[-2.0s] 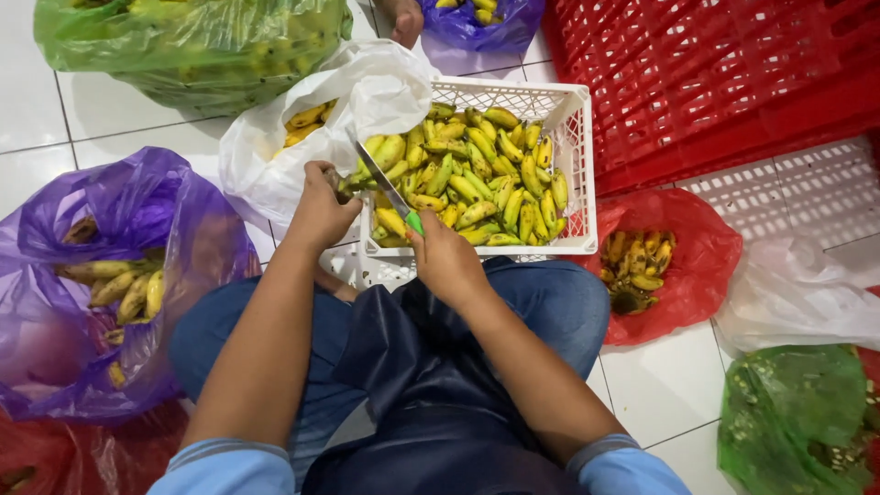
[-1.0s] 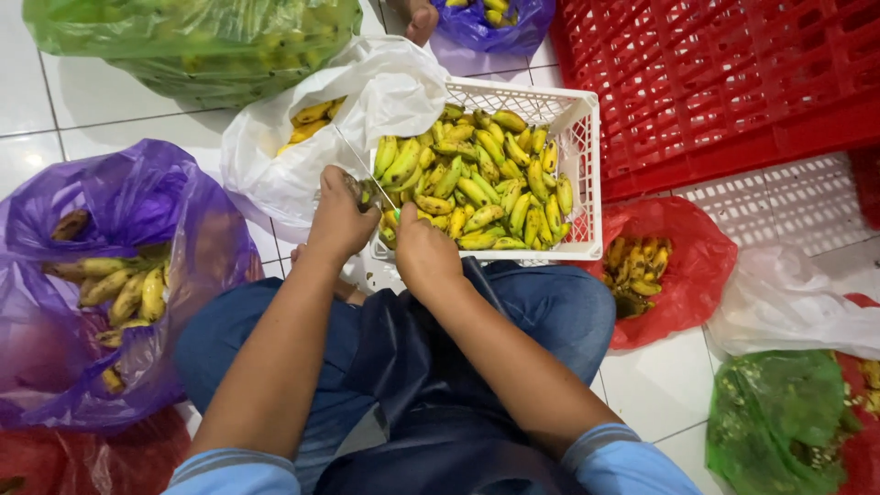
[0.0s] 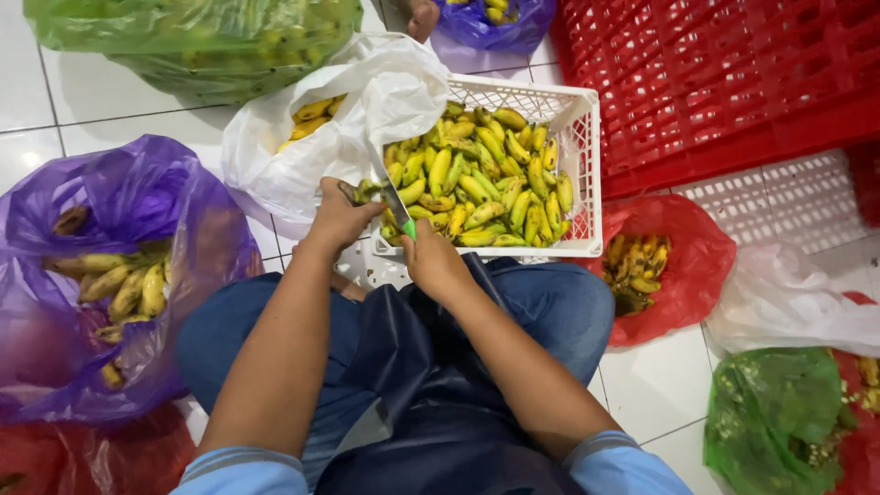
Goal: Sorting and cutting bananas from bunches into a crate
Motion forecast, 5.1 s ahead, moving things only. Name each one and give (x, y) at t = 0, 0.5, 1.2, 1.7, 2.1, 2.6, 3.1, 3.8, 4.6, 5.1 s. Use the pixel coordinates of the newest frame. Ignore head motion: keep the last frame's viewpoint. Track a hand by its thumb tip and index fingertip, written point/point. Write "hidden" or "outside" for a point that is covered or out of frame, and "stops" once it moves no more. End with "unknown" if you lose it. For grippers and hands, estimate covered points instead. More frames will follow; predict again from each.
green-handled knife: (393, 201) (399, 183) (507, 220) (477, 212) (473, 215) (465, 215) (464, 210) (483, 228) (478, 259) (482, 261)
small trimmed banana stalk: (360, 193) (352, 180) (65, 223) outside outside outside hidden hidden hidden hidden
bunch of yellow bananas: (121, 281) (121, 281) (121, 281) (121, 281) (121, 281) (121, 281) (121, 281) (121, 281) (141, 279) (154, 286)
red plastic bag of stalks: (89, 458) (89, 458) (89, 458) (89, 458) (89, 458) (16, 477) outside stops
left hand: (379, 203)/(345, 193) (372, 195)/(344, 184) (105, 235)/(28, 212) outside outside outside outside (150, 244)/(142, 236) (150, 227)/(136, 224) (120, 293)/(119, 282)
right hand: (406, 237)/(417, 236) (409, 222)/(419, 221) (510, 252)/(512, 252) (484, 247)/(491, 243) (483, 248)/(487, 244) (476, 250)/(483, 245) (477, 250)/(487, 245) (488, 267)/(500, 252) (470, 275)/(482, 255) (475, 276)/(487, 256)

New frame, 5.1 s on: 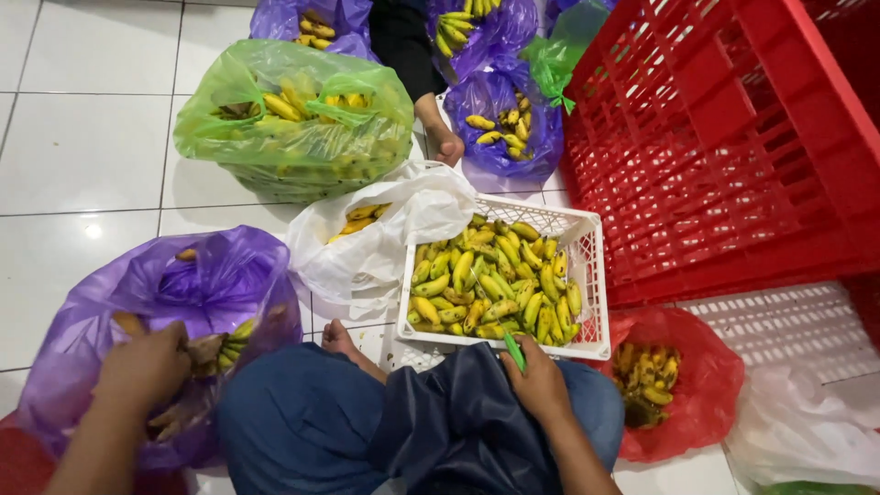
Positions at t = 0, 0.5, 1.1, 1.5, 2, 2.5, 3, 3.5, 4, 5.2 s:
green-handled knife: (512, 345) (515, 344) (526, 321) (537, 294) (521, 277) (636, 342) (700, 396) (542, 311) (488, 268) (486, 264)
bunch of yellow bananas: (213, 349) (160, 298) (409, 233) (442, 276) (439, 266) (432, 269) (444, 277) (465, 261) stops
left hand: (177, 355)/(177, 345) (115, 328)/(71, 350) (382, 252)/(381, 235) (419, 287)/(422, 279) (420, 282)/(422, 279) (415, 288)/(412, 284) (420, 293)/(415, 286) (441, 286)/(436, 267) (446, 288)/(443, 265) (440, 286)/(443, 264)
right hand: (504, 359)/(516, 340) (508, 358)/(521, 338) (517, 343)/(528, 334) (522, 321)/(531, 319) (484, 298)/(492, 294) (611, 365)/(622, 366) (678, 412)/(692, 421) (536, 335)/(545, 313) (500, 307)/(503, 290) (492, 306)/(497, 296)

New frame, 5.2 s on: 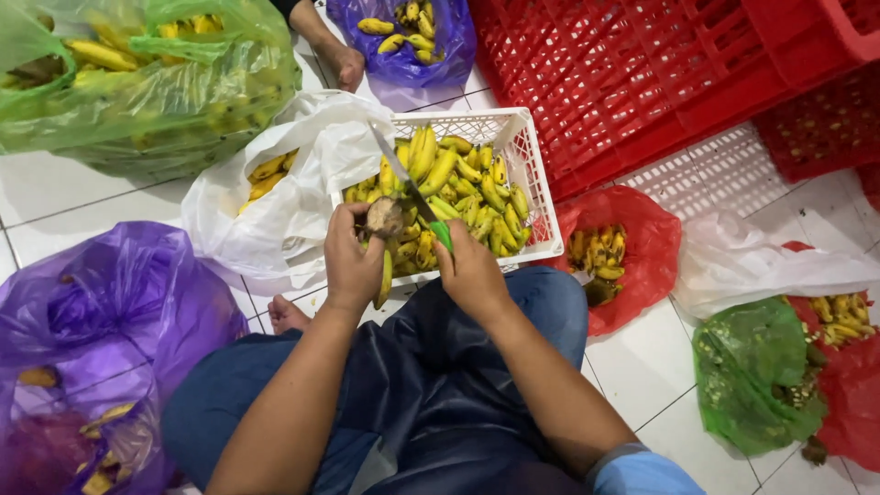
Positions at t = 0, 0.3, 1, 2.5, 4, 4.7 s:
green-handled knife: (419, 201) (439, 188) (468, 194) (458, 212) (495, 170) (460, 243)
bunch of yellow bananas: (399, 199) (396, 201) (396, 202) (350, 204) (427, 223) (434, 206)
left hand: (375, 235)/(372, 210) (372, 237)/(373, 209) (376, 220)/(368, 204) (326, 215)/(324, 206) (422, 260)/(415, 255) (414, 232)/(398, 225)
right hand: (435, 245)/(440, 232) (447, 237)/(446, 226) (470, 237)/(458, 229) (447, 230)/(456, 210) (478, 193)/(470, 192) (464, 263)/(468, 242)

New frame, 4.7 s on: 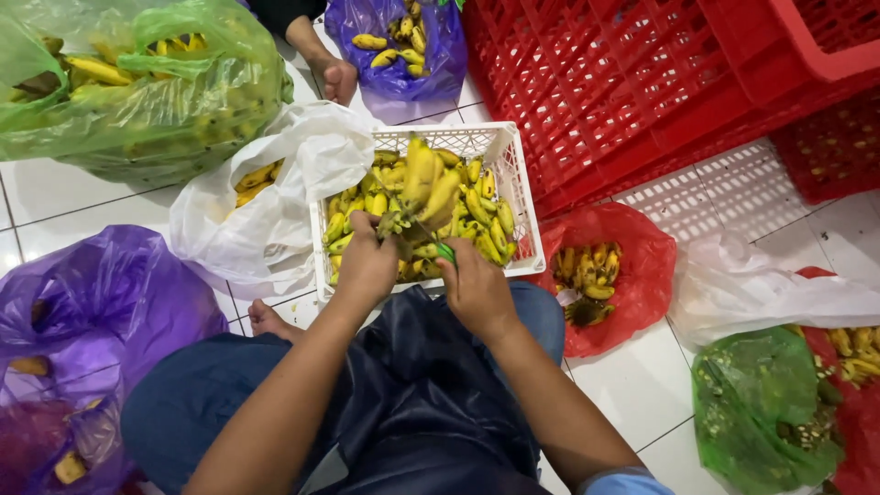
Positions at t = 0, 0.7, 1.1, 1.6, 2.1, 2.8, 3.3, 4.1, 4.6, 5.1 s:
green-handled knife: (435, 242) (425, 244) (424, 225) (421, 207) (428, 204) (416, 215) (418, 203) (454, 206) (428, 199) (445, 195)
bunch of yellow bananas: (413, 206) (411, 208) (396, 201) (395, 204) (389, 213) (383, 205) stops
left hand: (391, 231)/(378, 225) (393, 233)/(383, 228) (390, 233)/(380, 231) (388, 231)/(381, 228) (383, 230)/(376, 225) (404, 218)/(377, 224) (395, 223)/(369, 221) (372, 224)/(367, 221) stops
right hand: (437, 262)/(443, 242) (431, 262)/(433, 247) (439, 264)/(440, 232) (439, 249)/(441, 226) (444, 243)/(444, 232) (425, 248)/(432, 224) (434, 248)/(434, 232) (451, 253)/(463, 226) (438, 243)/(440, 228) (444, 239)/(453, 217)

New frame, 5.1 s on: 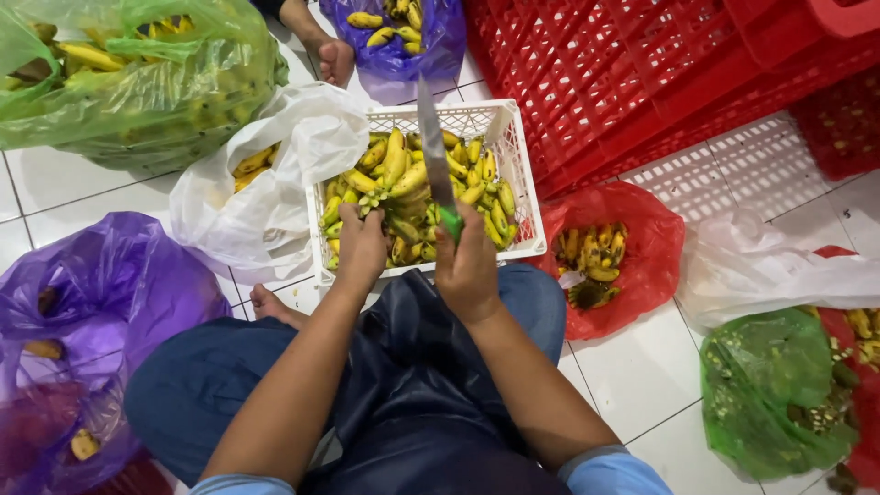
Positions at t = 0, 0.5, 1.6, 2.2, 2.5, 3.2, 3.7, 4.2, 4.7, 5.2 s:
green-handled knife: (440, 182) (412, 180) (411, 194) (420, 182) (400, 205) (465, 190) (450, 187) (431, 176) (393, 208) (392, 210)
bunch of yellow bananas: (385, 193) (373, 195) (376, 204) (373, 203) (379, 205) (382, 226) (390, 240) (377, 238) (370, 215) (376, 207)
left hand: (373, 212)/(361, 207) (366, 211)/(356, 204) (375, 213)/(353, 212) (368, 215)/(360, 207) (370, 217)/(363, 204) (367, 229)/(380, 232) (394, 256)/(377, 248) (378, 262)/(374, 263) (371, 227)/(368, 225) (373, 230)/(363, 222)
right hand: (439, 226)/(449, 204) (427, 217)/(428, 205) (428, 230)/(426, 218) (434, 221)/(431, 211) (414, 243)/(425, 235) (445, 210)/(446, 202) (436, 226)/(440, 211) (418, 214)/(426, 203) (412, 246)/(417, 227) (414, 242)/(418, 227)

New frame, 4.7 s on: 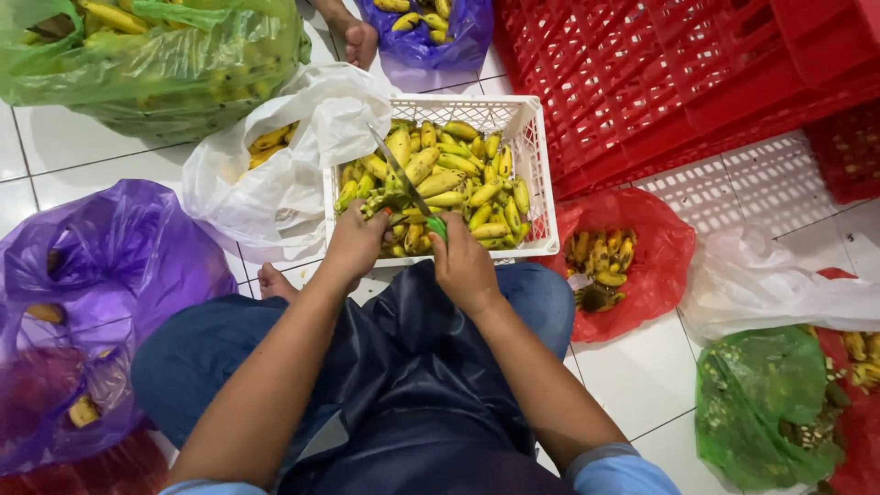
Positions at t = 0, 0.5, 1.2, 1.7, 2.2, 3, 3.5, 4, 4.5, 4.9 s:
green-handled knife: (414, 195) (411, 197) (409, 184) (422, 178) (426, 189) (351, 204) (335, 184) (342, 188) (337, 184) (387, 182)
bunch of yellow bananas: (388, 201) (394, 193) (386, 194) (381, 196) (375, 207) (324, 195) (323, 192) (328, 196) (328, 200) (301, 192)
left hand: (389, 213)/(385, 210) (391, 216)/(380, 208) (374, 218)/(365, 193) (381, 206)/(379, 199) (375, 224)/(373, 219) (318, 208)/(308, 203) (318, 207)/(309, 202) (325, 206)/(314, 201) (325, 212)/(317, 206) (305, 206)/(295, 201)
right hand: (431, 235)/(436, 216) (432, 231)/(436, 216) (424, 226)/(435, 211) (436, 221)/(437, 208) (439, 230)/(444, 218) (377, 247)/(386, 237) (359, 219)/(371, 213) (367, 226)/(375, 222) (358, 219)/(368, 214) (405, 220)/(414, 213)

